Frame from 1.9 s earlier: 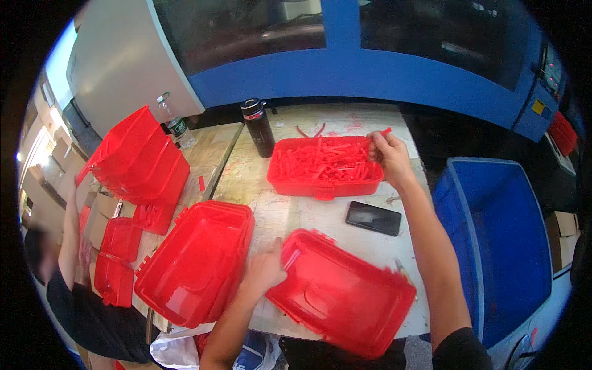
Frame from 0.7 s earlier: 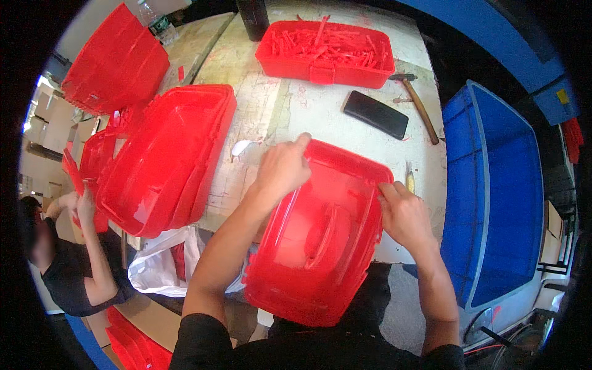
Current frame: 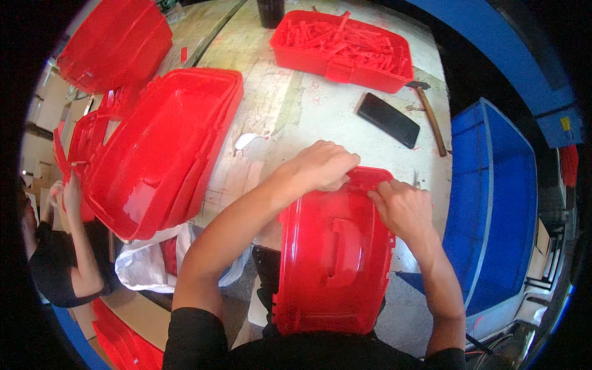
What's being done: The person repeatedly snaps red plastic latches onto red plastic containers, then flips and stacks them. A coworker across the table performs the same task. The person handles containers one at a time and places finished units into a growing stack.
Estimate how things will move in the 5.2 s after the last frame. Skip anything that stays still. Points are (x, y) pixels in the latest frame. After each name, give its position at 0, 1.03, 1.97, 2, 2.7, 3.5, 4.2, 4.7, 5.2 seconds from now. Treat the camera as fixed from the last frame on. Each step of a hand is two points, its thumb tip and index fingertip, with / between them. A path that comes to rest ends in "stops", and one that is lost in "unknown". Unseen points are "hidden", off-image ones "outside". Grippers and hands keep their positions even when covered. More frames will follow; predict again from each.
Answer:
red plastic container lid: (335, 252) (336, 249) (338, 247) (338, 247) (338, 244) (335, 242) (336, 242) (337, 240) (336, 237)
red plastic latch strips: hidden (361, 183) (421, 184) (421, 184) (416, 176) (406, 195) (417, 197) (415, 188) (410, 183)
left hand: (345, 180)/(346, 167) (347, 180)/(339, 170) (348, 178)/(337, 169) (347, 177)/(337, 168) (344, 171)/(338, 162) (347, 173)/(348, 161) (354, 170)/(351, 158) (352, 165)/(345, 155) (347, 161)/(342, 153)
right hand: (374, 194)/(386, 195) (367, 186)/(379, 190) (375, 184)/(379, 186) (375, 183)/(379, 185) (368, 173)/(374, 174) (365, 176)/(367, 177) (368, 174)/(377, 180) (373, 175)/(376, 177) (370, 168)/(372, 170)

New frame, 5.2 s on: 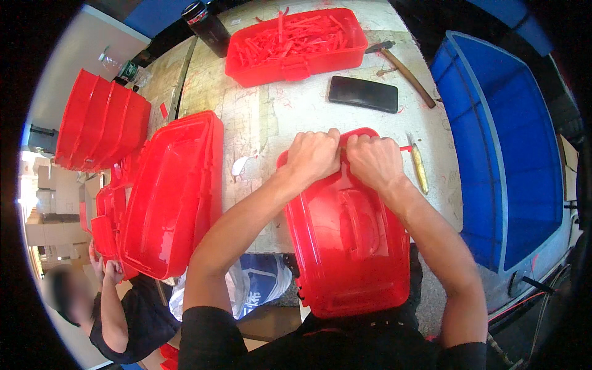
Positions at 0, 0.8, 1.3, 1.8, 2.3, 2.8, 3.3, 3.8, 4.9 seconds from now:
red plastic latch strips: (403, 148) (402, 146) (400, 140) (396, 159) (398, 162) (408, 153) hidden hidden hidden

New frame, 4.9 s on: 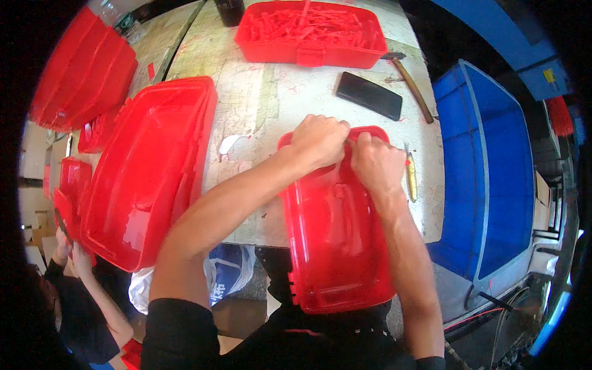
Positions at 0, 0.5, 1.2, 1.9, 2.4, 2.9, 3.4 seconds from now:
red plastic container lid: (340, 222) (344, 221) (341, 221) (289, 241) (423, 278) (324, 141) (325, 168)
red plastic latch strips: hidden hidden (405, 156) (377, 223) (356, 263) (355, 279) (356, 272)
left hand: (338, 142)/(336, 136) (340, 142)/(339, 134) (324, 144)/(317, 127) (192, 298)/(150, 262) outside (328, 240)/(329, 237) (318, 247)/(321, 245)
right hand: (360, 142)/(367, 149) (360, 142)/(368, 147) (353, 142)/(364, 132) (379, 222)/(382, 223) (355, 244)/(347, 251) (351, 249)/(345, 259) (355, 254)/(349, 259)

